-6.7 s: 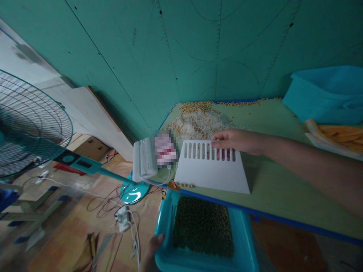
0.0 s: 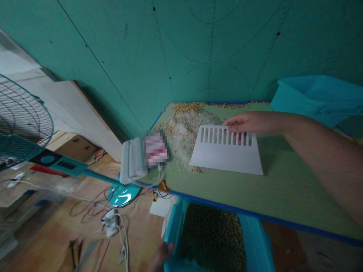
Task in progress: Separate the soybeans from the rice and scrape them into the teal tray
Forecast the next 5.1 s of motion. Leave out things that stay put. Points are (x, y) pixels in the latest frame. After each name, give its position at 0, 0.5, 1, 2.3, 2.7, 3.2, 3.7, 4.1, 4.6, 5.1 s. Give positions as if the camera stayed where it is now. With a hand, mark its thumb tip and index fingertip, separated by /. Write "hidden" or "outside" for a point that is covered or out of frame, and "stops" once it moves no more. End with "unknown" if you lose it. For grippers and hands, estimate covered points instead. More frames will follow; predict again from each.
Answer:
white slotted plastic scraper: (226, 150) (222, 154) (221, 157) (217, 181) (224, 130) (223, 135) (216, 141) (211, 149) (207, 162) (205, 169)
teal tray with soybeans: (216, 240) (215, 240) (216, 241) hidden (212, 238) (213, 239) (211, 238) (200, 236) (196, 236) (194, 236)
pile of mixed rice and soybeans: (188, 131) (188, 131) (188, 131) (188, 131) (188, 131) (187, 137) (182, 137) (185, 128) stops
right hand: (226, 133)/(225, 136) (221, 136)/(218, 139) (219, 140)/(217, 143) (216, 159)/(220, 164) (231, 112)/(227, 114) (224, 116)/(222, 119) (218, 122)/(214, 124) (213, 128)/(211, 130) (206, 140)/(205, 142) (202, 146)/(202, 148)

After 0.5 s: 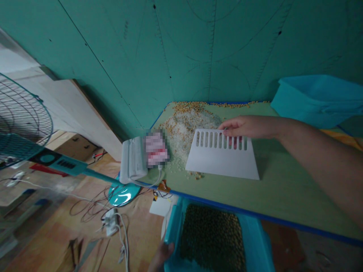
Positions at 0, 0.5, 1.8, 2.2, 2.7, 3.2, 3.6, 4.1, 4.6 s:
white slotted plastic scraper: (222, 154) (221, 157) (218, 181) (225, 130) (223, 135) (217, 141) (211, 149) (207, 162) (205, 169)
teal tray with soybeans: (216, 240) (216, 241) hidden (212, 238) (213, 238) (211, 238) (200, 236) (196, 235) (194, 235)
pile of mixed rice and soybeans: (188, 129) (188, 129) (188, 129) (188, 129) (187, 136) (183, 136) (185, 127) stops
right hand: (222, 135)/(219, 139) (219, 139)/(218, 143) (217, 159)/(220, 163) (232, 112)/(227, 113) (225, 116)/(222, 118) (218, 121)/(215, 123) (213, 128)/(211, 130) (206, 140)/(205, 142) (203, 146)/(203, 148)

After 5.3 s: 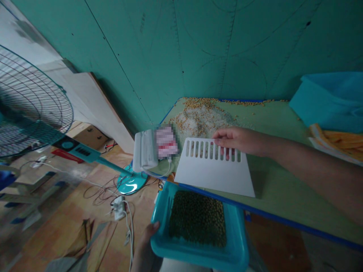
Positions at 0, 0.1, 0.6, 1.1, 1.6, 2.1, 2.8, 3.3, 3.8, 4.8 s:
white slotted plastic scraper: (214, 167) (214, 168) (215, 164) (217, 161) (254, 142) (252, 154) (259, 164) (267, 158) (269, 163) (244, 137)
teal tray with soybeans: (199, 224) (199, 224) (200, 225) (201, 226) (222, 231) (223, 233) (226, 235) stops
left hand: (160, 223)/(164, 214) (160, 223)/(164, 213) (162, 222)/(166, 215) (162, 222)/(166, 215) (185, 229)/(187, 215) (186, 225)/(190, 218) (189, 227)/(190, 225) (187, 225)/(190, 217) (191, 227)/(192, 216) (188, 225)/(190, 222)
right hand: (212, 143)/(213, 147) (212, 143)/(213, 147) (214, 141)/(215, 145) (218, 137)/(217, 140) (252, 120)/(249, 121) (248, 130)/(244, 131) (250, 138)/(247, 142) (254, 132)/(251, 136) (253, 136)/(251, 141) (248, 115)/(244, 116)

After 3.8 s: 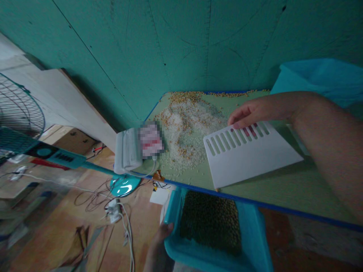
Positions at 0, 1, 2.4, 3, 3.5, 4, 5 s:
white slotted plastic scraper: (248, 153) (225, 130) (200, 143) (182, 172) (187, 176) (190, 177) (195, 144)
teal tray with soybeans: (214, 227) (212, 228) (202, 226) (193, 226) (193, 221) (186, 218) (195, 214)
left hand: (178, 224)/(179, 213) (175, 222)/(176, 219) (164, 222)/(168, 216) (158, 225)/(165, 209) (162, 223)/(157, 207) (155, 221)/(155, 207) (164, 220)/(166, 212)
right hand: (233, 128)/(232, 133) (227, 107)/(224, 109) (200, 123)/(200, 127) (189, 156)/(187, 157) (201, 176)/(200, 168) (204, 179)/(206, 170) (207, 147)/(213, 137)

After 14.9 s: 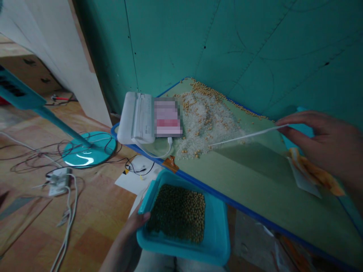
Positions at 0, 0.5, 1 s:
white slotted plastic scraper: (251, 135) (232, 141) (222, 144)
right hand: (279, 127)/(276, 124) (263, 141)/(260, 136) (252, 144)/(248, 140)

